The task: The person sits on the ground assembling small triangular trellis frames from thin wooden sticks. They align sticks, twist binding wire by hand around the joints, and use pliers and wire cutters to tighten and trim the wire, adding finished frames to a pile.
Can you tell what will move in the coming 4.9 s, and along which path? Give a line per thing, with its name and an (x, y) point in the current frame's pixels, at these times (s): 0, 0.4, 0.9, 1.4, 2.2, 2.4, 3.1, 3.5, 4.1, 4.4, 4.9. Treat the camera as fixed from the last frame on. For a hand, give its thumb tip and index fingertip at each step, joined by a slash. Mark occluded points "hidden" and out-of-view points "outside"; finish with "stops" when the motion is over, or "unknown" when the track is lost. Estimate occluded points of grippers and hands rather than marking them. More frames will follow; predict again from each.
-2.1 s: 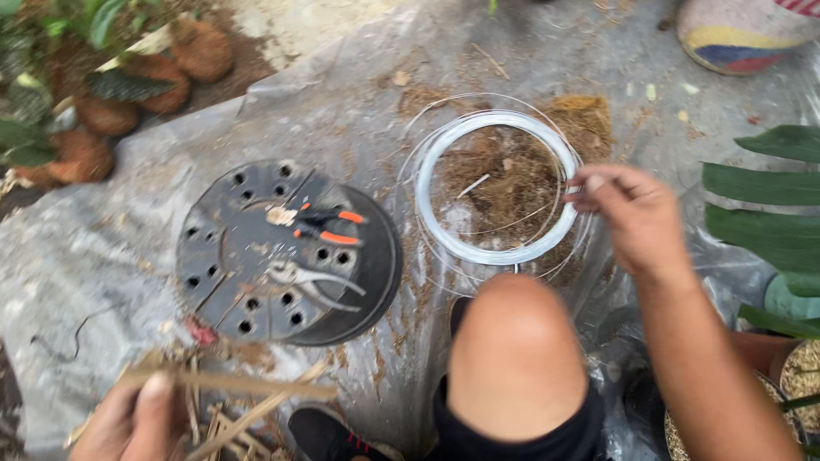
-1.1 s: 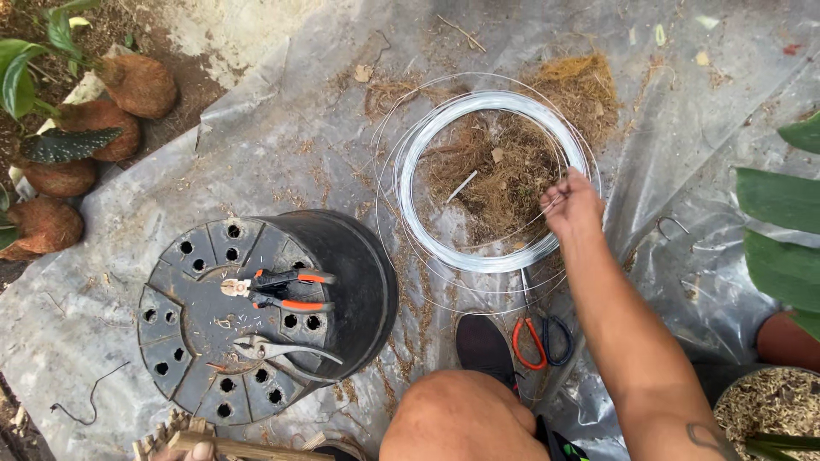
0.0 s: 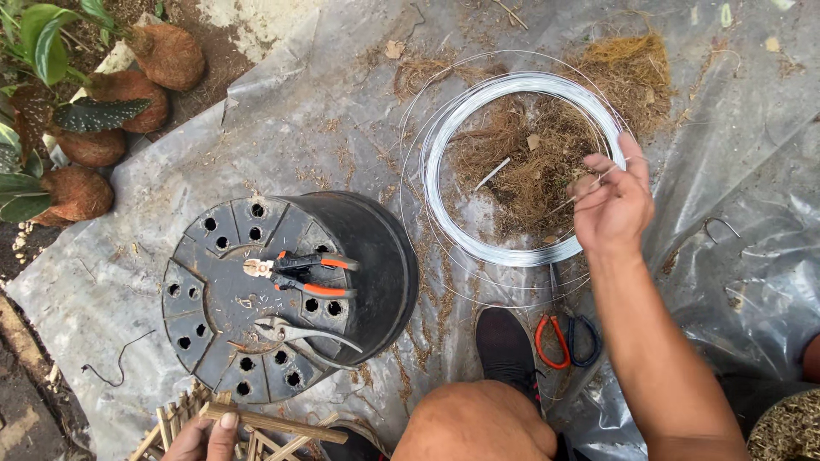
triangular wooden stick frame: (269, 429) (291, 426) (293, 457) (302, 460) (325, 457) (329, 452) (331, 450) (334, 452) (335, 453) outside outside
coil of silver binding wire: (525, 169) (509, 171) (384, 332) (362, 354) (318, 358) (335, 337) (356, 315) (347, 323) (353, 315) (367, 304) (371, 302)
left hand: (228, 417)/(225, 407) (257, 408)/(257, 395) (260, 390)/(281, 381) (268, 389)/(292, 392) (282, 405)/(305, 383) (286, 402)/(307, 386) (292, 401)/(310, 407) (294, 399)/(315, 402) (293, 401)/(317, 398) (295, 416)/(319, 422) (353, 417)/(366, 422)
right hand: (622, 162)/(626, 132) (606, 141)/(593, 133) (370, 175)/(330, 136) (327, 336)/(304, 320) (318, 374)/(303, 367) (336, 369)/(315, 369) (336, 358)/(342, 363) (337, 360)/(351, 370) (340, 363)/(355, 373) (353, 362)/(361, 365) (326, 377)/(325, 368)

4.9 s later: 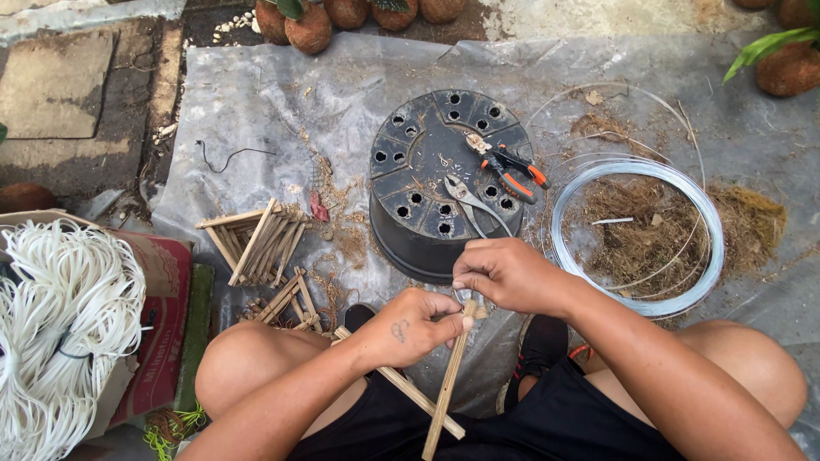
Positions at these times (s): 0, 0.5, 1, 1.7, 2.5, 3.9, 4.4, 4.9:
triangular wooden stick frame: (433, 378) (423, 352) (428, 364) (434, 384) (436, 386) (426, 384) (425, 390) (423, 393)
coil of silver binding wire: (637, 238) (620, 234) (629, 236) (632, 236) (627, 234) stops
left hand: (471, 324)/(464, 337) (462, 302)/(454, 306) (457, 306)/(448, 323) (461, 325)/(462, 341) (475, 327)/(465, 344) (464, 311)/(466, 320) (471, 316)/(471, 324) (472, 318)/(475, 328)
right hand: (460, 286)/(462, 281) (474, 311)/(482, 306) (493, 323)/(486, 321) (486, 321)/(480, 319) (480, 295)/(463, 287) (484, 324)/(476, 317) (485, 309)/(472, 302) (484, 325)/(480, 317)

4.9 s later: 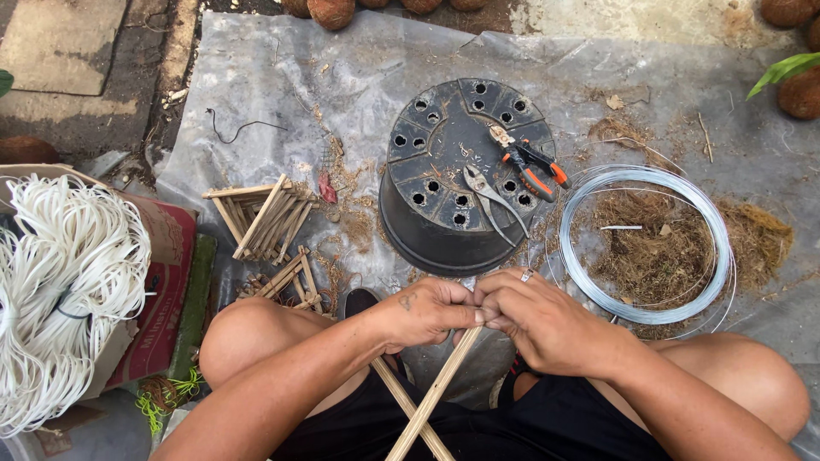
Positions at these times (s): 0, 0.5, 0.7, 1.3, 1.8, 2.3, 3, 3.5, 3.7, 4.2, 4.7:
triangular wooden stick frame: (428, 384) (420, 384) (417, 385) (419, 390) (423, 369) (425, 351) (422, 364) (419, 368) (419, 369) (428, 376) (429, 355)
left hand: (482, 314)/(483, 324) (478, 314)/(476, 327) (476, 311)/(475, 327) (481, 326)/(480, 334) (484, 326)/(482, 315) (476, 294)/(473, 291) (463, 298)/(471, 303) (470, 310)/(475, 309) (470, 310)/(469, 305) (480, 315)/(470, 309) (469, 288)/(471, 289)
right hand: (495, 323)/(492, 314) (493, 332)/(480, 304) (492, 330)/(476, 300) (491, 322)/(481, 312) (501, 306)/(491, 295) (501, 320)/(499, 311) (499, 311)/(492, 310) (492, 306)/(483, 302) (486, 294)/(476, 291) (495, 285)/(475, 275) (495, 310)/(484, 297)

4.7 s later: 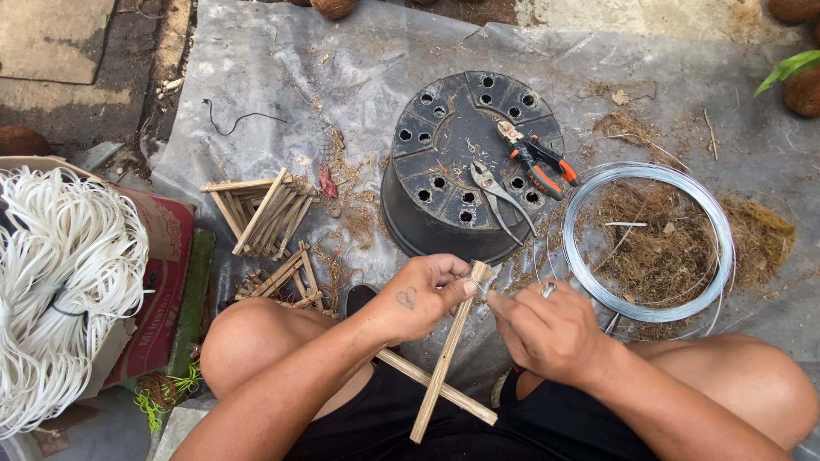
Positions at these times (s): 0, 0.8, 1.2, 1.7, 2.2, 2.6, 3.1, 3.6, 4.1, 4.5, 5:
triangular wooden stick frame: (433, 353) (422, 323) (406, 308) (373, 273) (373, 266) (368, 264) (369, 268) (366, 268) (364, 268) (365, 267) (369, 263)
gray metal pliers: (501, 200) (493, 195) (491, 195) (526, 255) (479, 299) (478, 302) (482, 305) (492, 299) (489, 295) (483, 289) (474, 281)
left hand: (474, 286)/(476, 286) (470, 291)/(467, 273) (459, 294)/(460, 272) (429, 249)/(424, 224) (426, 245)/(424, 221) (424, 248)/(424, 223) (425, 250)/(427, 228) (425, 253)/(428, 229) (425, 257)/(431, 232) (428, 254)/(431, 230) (430, 242)/(427, 217)
right hand: (501, 309)/(491, 296) (500, 247)/(516, 202) (504, 217)/(509, 198) (531, 316)/(497, 262) (488, 336)/(451, 303) (504, 348)/(459, 325) (508, 345)/(462, 321) (514, 341)/(462, 289) (510, 337)/(468, 270) (501, 337)/(464, 279) (475, 321)/(462, 318)

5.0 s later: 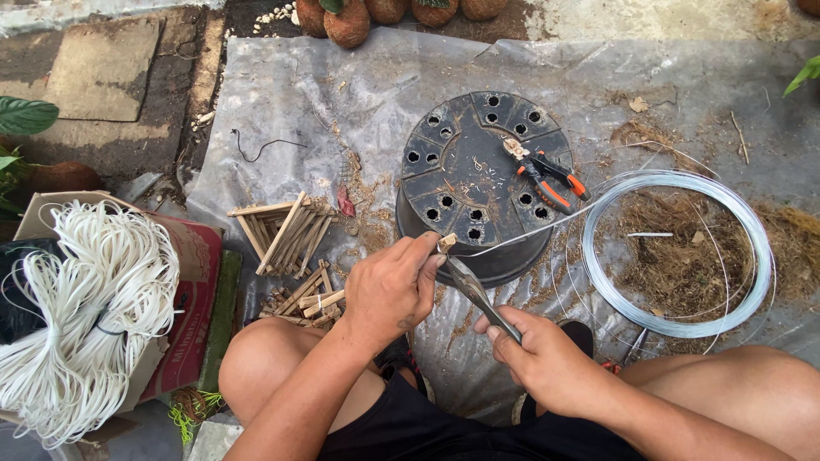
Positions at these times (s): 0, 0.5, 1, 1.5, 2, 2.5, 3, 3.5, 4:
triangular wooden stick frame: (381, 282) (386, 281) (390, 270) (424, 285) (431, 295) (437, 284) (420, 256) (405, 257) (408, 257)
gray metal pliers: (482, 298) (489, 300) (480, 290) (512, 235) (491, 199) stops
orange and black wire cutters: (543, 173) (543, 173) (543, 173) (543, 173) (543, 173) (537, 166) (483, 284) (472, 281) (480, 274)
left hand: (439, 259)/(436, 235) (440, 262)/(446, 232) (440, 244)/(445, 213) (421, 222)/(430, 210) (432, 232)/(443, 224) (442, 222)/(440, 209) (431, 208)/(422, 190) (450, 220)/(447, 195) (455, 225)/(453, 199)
right hand: (490, 337)/(477, 335) (494, 344)/(481, 344) (475, 333)/(459, 323) (511, 255)/(515, 225) (487, 223)/(508, 192) (533, 195)/(559, 162) (485, 313)/(466, 285) (473, 312)/(457, 291) (477, 308)/(468, 271)

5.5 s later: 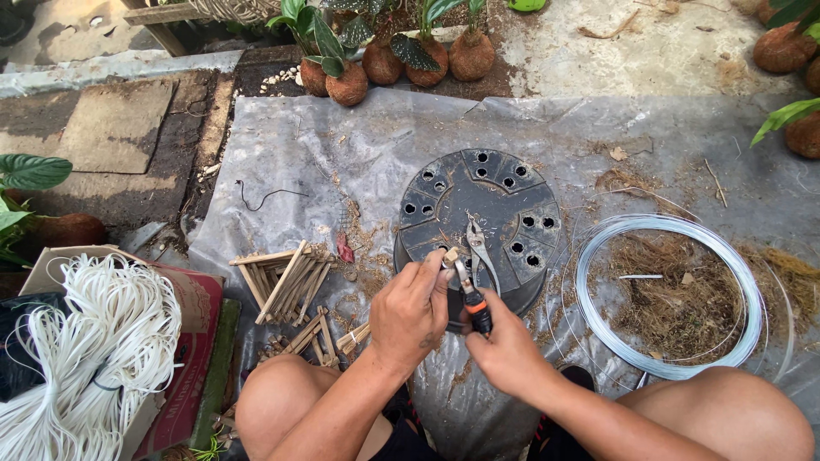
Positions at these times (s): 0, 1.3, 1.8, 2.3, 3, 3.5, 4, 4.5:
triangular wooden stick frame: (397, 307) (447, 361) (442, 370) (438, 382) (422, 335) (390, 317) (371, 299) (377, 303)
gray metal pliers: (480, 254) (480, 254) (480, 254) (480, 254) (480, 254) (472, 243) (497, 255) (462, 318)
orange and black wire cutters: (473, 300) (535, 239) stops
left hand: (444, 273)/(439, 250) (462, 302)/(470, 292) (462, 306)/(471, 300) (461, 310)/(466, 312) (440, 290)/(439, 272) (439, 289)/(438, 260) (424, 273)/(418, 246) (426, 285)/(426, 257)
right hand: (475, 335)/(469, 317) (474, 300)/(465, 272) (468, 307)/(466, 292) (474, 309)/(460, 292) (496, 258)/(498, 235) (479, 281)/(495, 237) (501, 275)/(478, 268) (474, 339)/(455, 318)

